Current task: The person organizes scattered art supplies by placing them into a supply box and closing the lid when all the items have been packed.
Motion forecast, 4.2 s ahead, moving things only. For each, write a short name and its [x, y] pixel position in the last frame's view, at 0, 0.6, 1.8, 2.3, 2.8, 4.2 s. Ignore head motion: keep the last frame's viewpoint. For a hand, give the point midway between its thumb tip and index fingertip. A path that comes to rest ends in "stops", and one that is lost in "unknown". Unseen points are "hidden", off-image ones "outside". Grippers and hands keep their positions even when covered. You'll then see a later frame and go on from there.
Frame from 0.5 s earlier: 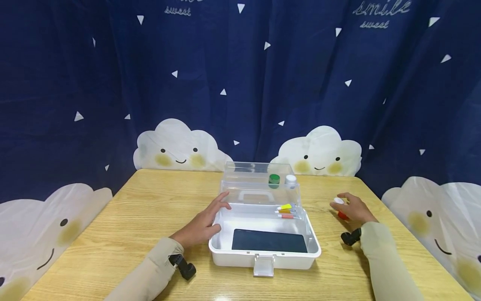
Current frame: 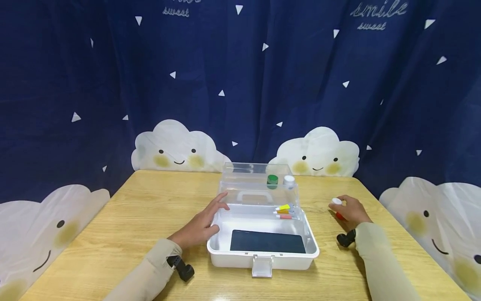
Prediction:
small white-capped paint jar: [337, 202] [337, 202] [332, 194] [329, 186] [325, 179] [302, 169]
right hand: [335, 203] [336, 204] [331, 195] [328, 186] [324, 179] [302, 169]

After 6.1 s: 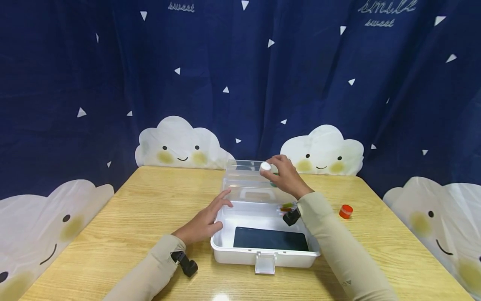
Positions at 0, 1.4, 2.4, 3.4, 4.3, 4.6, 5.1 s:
small white-capped paint jar: [265, 168] [259, 174] stops
right hand: [265, 170] [258, 177] [258, 177] [273, 171] [296, 176] [305, 177] [318, 178]

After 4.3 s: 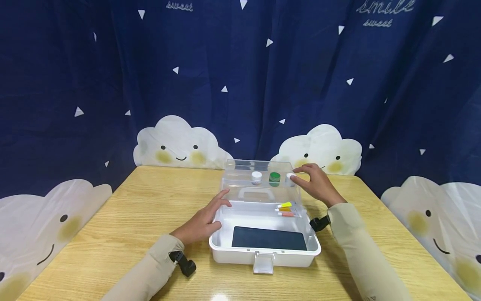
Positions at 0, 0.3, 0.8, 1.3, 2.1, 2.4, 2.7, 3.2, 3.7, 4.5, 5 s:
small red paint jar: [344, 211] [344, 211] [344, 211] [344, 211] [344, 211] [344, 211] [344, 209] [345, 208] [345, 208] [344, 205] [344, 197]
right hand: [295, 175] [304, 176] [317, 177] [327, 184] [340, 201] [341, 203] [342, 205] [342, 207] [342, 209] [341, 206] [341, 198]

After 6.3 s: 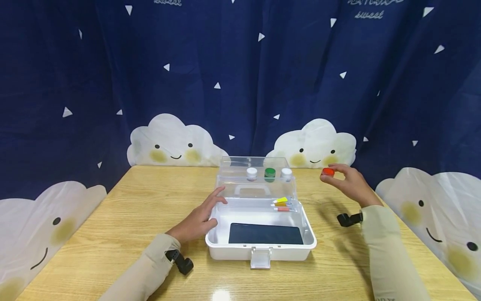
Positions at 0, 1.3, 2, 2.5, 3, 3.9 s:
small red paint jar: [328, 173] [297, 166] [277, 164] [265, 163] [253, 164] [232, 165]
right hand: [327, 172] [294, 167] [275, 167] [263, 165] [252, 166] [232, 167]

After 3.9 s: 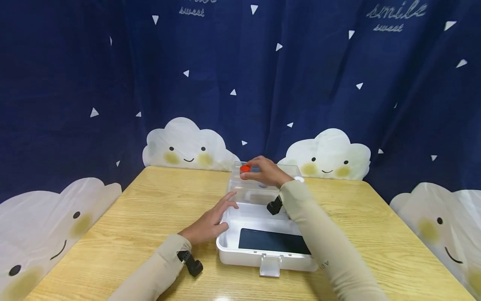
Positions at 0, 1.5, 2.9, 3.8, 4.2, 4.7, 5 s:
right hand: [245, 172] [243, 181] [237, 179] [264, 175] [278, 178] [303, 177] [314, 176]

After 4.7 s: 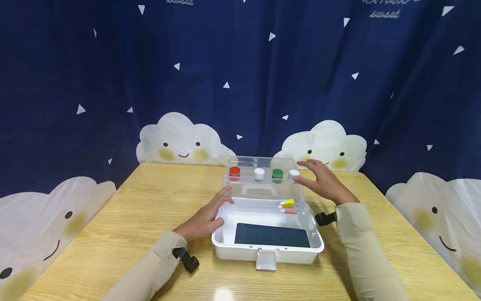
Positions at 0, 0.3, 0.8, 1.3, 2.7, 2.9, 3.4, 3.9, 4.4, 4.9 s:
left hand: [230, 211] [230, 211] [230, 211] [231, 201] [222, 166] [224, 168] [224, 175] [225, 178] [227, 181] [228, 185]
right hand: [298, 171] [309, 170] [315, 173] [316, 173] [311, 174] [307, 175] [303, 179] [303, 184] [301, 189] [300, 189]

